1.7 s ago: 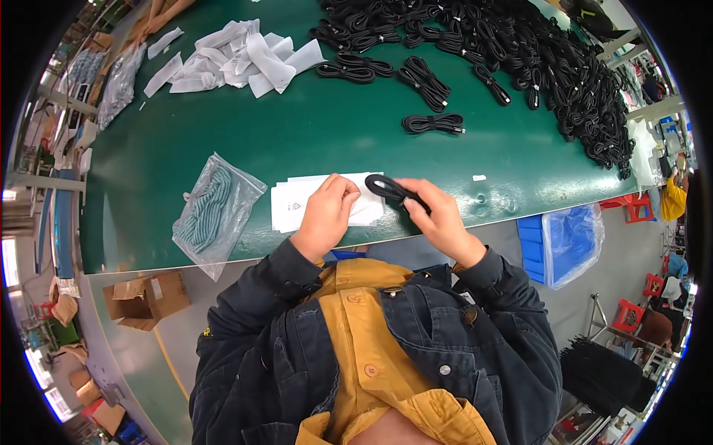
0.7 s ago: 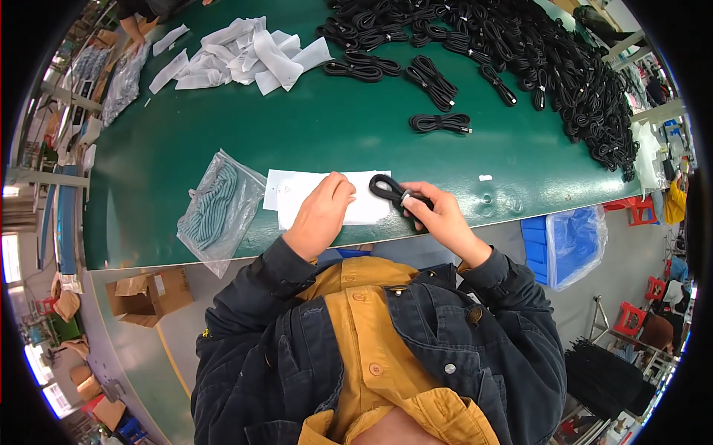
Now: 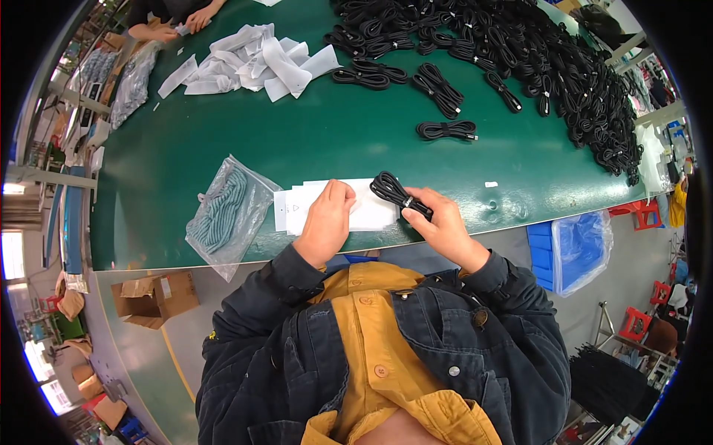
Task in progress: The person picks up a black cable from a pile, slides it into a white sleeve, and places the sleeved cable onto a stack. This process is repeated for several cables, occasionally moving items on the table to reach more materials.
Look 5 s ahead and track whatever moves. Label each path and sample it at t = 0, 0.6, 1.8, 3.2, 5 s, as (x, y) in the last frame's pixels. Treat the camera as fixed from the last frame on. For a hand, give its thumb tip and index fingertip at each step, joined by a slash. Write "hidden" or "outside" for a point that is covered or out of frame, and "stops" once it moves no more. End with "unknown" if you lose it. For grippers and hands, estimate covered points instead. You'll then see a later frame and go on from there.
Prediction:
coiled black cable: (401, 197) (394, 203) (381, 157) hidden hidden
coiled black cable: (447, 131) (447, 131) (447, 131) (443, 129) (363, 131)
white translucent sleeve: (305, 207) (302, 200) (344, 172) (291, 88) (291, 88)
white translucent sleeve: hidden hidden hidden (347, 202) (354, 145)
left hand: (351, 199)/(349, 198) (353, 200)/(350, 198) (365, 146)/(365, 146) (325, 124)/(311, 99) (330, 118)/(334, 118)
right hand: (403, 213)/(405, 195) (406, 218)/(400, 194) (383, 173)/(389, 140) (452, 129)/(453, 114) (407, 136)/(409, 116)

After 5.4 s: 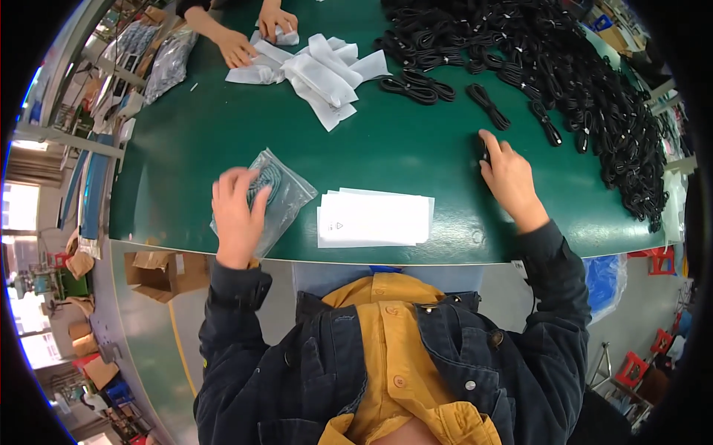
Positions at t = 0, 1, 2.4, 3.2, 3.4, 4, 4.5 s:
coiled black cable: (486, 156) (448, 206) (428, 227) (429, 208) (418, 225) (430, 224) hidden
white translucent sleeve: (375, 218) (360, 214) (342, 208) (338, 198) (335, 204) (372, 190) (371, 143)
left hand: (264, 186)/(255, 164) (406, 230)/(407, 218) (386, 222)/(385, 220) (381, 218)/(381, 215) (379, 215)/(378, 213) (394, 225)/(394, 222) (339, 117)/(344, 109)
right hand: (487, 162)/(481, 139) (450, 216)/(451, 189) (441, 241)/(431, 219) (435, 226)/(436, 205) (428, 237)/(424, 217) (425, 231)/(420, 214) (458, 152)/(459, 123)

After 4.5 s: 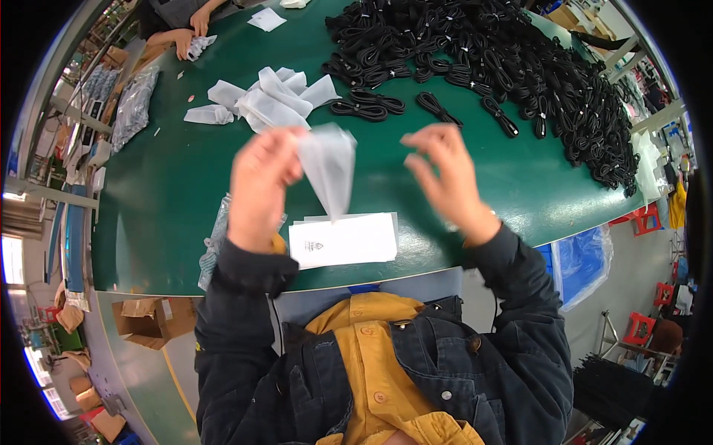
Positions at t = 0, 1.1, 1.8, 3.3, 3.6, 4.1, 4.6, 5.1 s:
coiled black cable: (438, 110) (418, 208) (400, 242) (340, 158) hidden hidden hidden hidden
coiled black cable: (359, 110) (359, 110) (359, 110) (359, 110) (358, 108) (406, 190) (412, 231) (405, 248)
white translucent sleeve: (330, 167) (294, 115) (294, 115) (294, 115) hidden hidden hidden hidden
white translucent sleeve: (343, 239) (334, 237) (322, 246) (328, 167) (303, 111) stops
white translucent sleeve: hidden hidden hidden (345, 239) (345, 239) (334, 238) (331, 236) (335, 224)
left hand: (290, 148)/(295, 140) (375, 240)/(373, 237) (362, 241)/(362, 239) (322, 146)/(323, 146) (289, 114)/(284, 106) (379, 244)/(375, 238) (371, 239)/(369, 237) (373, 240)/(372, 237)
right hand: (413, 161)/(409, 134) (421, 225)/(418, 207) (412, 252)/(400, 228) (359, 170)/(348, 150) (373, 124)/(373, 111) (417, 198)/(418, 181) (416, 238)/(414, 219) (406, 254)/(402, 238)

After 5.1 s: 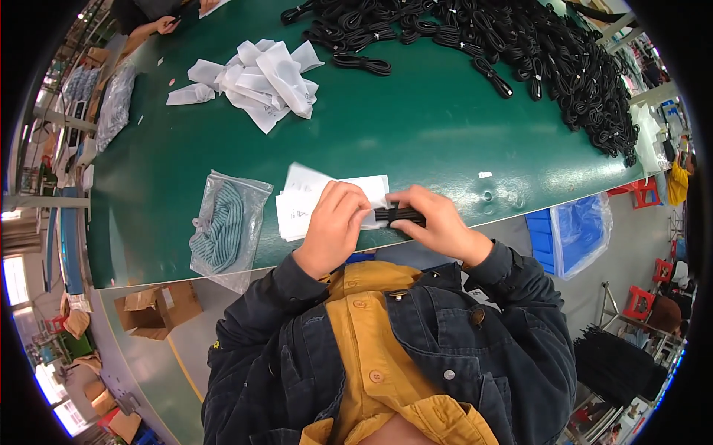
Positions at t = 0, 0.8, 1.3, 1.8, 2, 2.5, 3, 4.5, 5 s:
coiled black cable: (362, 63) (366, 64) (397, 117) (406, 176) (398, 190) (399, 197) hidden hidden hidden
coiled black cable: hidden hidden hidden hidden hidden hidden hidden (412, 180) (406, 212)
white translucent sleeve: (323, 194) (266, 112) (266, 112) (266, 112) (266, 112) (266, 112) hidden hidden hidden
white translucent sleeve: hidden (339, 203) (325, 209) (316, 206) (313, 207) (367, 194) (288, 101) stops
white translucent sleeve: hidden hidden hidden hidden hidden hidden (338, 206) (317, 208) (320, 203)
left hand: (364, 207)/(362, 205) (299, 120)/(295, 105) (370, 216)/(367, 211) (360, 208)/(359, 206) (356, 206)/(353, 205) (363, 202)/(365, 200) (240, 75)/(245, 62) (362, 201)/(358, 200) (373, 214)/(372, 211)
right hand: (400, 221)/(394, 205) (378, 78)/(372, 62) (409, 129)/(402, 114) (409, 176)/(405, 172) (406, 200)/(398, 187) (399, 207)/(390, 187) (456, 85)/(464, 64) (424, 190)/(420, 166) (407, 219)/(397, 199)

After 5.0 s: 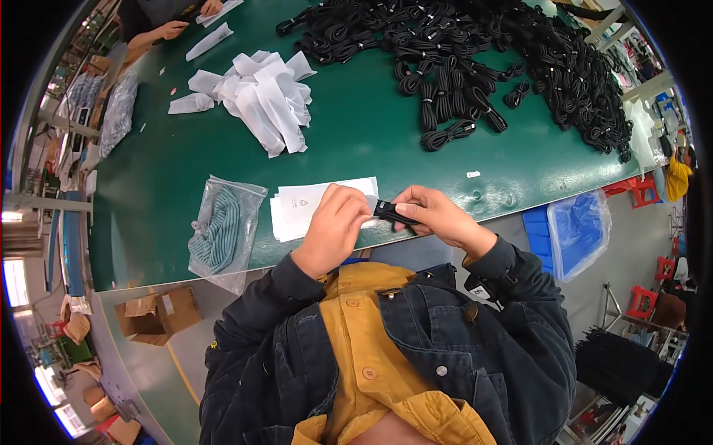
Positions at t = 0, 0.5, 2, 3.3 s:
coiled black cable: (397, 214) (378, 180) hidden hidden
coiled black cable: (448, 135) (448, 135) (396, 197) (388, 190)
white translucent sleeve: (312, 205) (341, 195) (259, 106) (259, 106)
white translucent sleeve: hidden hidden (312, 214) (353, 200)
left hand: (363, 215)/(361, 212) (346, 183)/(342, 183) (357, 210)/(354, 206) (348, 194)/(343, 191)
right hand: (397, 220)/(388, 201) (382, 196)/(378, 176) (408, 208)/(397, 185) (386, 200)/(380, 186)

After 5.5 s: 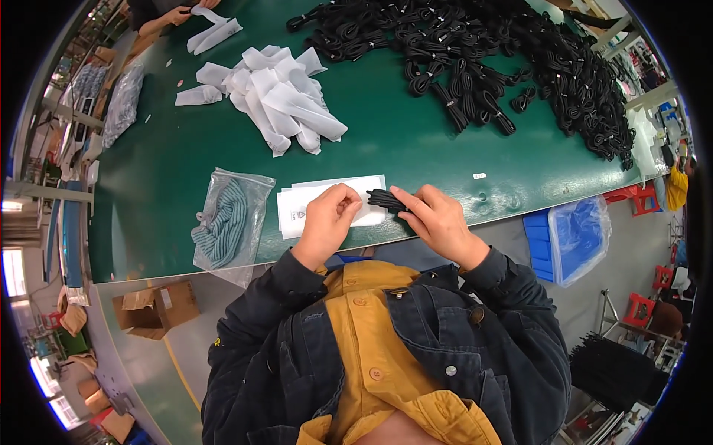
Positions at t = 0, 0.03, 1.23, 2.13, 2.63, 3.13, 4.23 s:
coiled black cable: (394, 204) (394, 205) (393, 205) (359, 178) hidden hidden hidden
coiled black cable: (450, 107) (450, 107) (450, 107) (450, 107) (440, 117) (406, 178) (389, 209)
white translucent sleeve: (312, 208) (312, 208) (362, 207) (356, 170) (289, 89) stops
white translucent sleeve: hidden hidden hidden (329, 206) (329, 206) (317, 209) (311, 212)
left hand: (357, 207)/(354, 204) (357, 207)/(354, 204) (358, 201)/(356, 197) (324, 127)/(336, 124) (360, 209)/(359, 193) (372, 214)/(369, 206) (353, 206)/(352, 203)
right hand: (405, 214)/(395, 188) (405, 214)/(394, 189) (389, 203)/(386, 190) (387, 159)/(381, 144) (444, 129)/(446, 115) (424, 189)/(421, 173) (414, 219)/(403, 199)

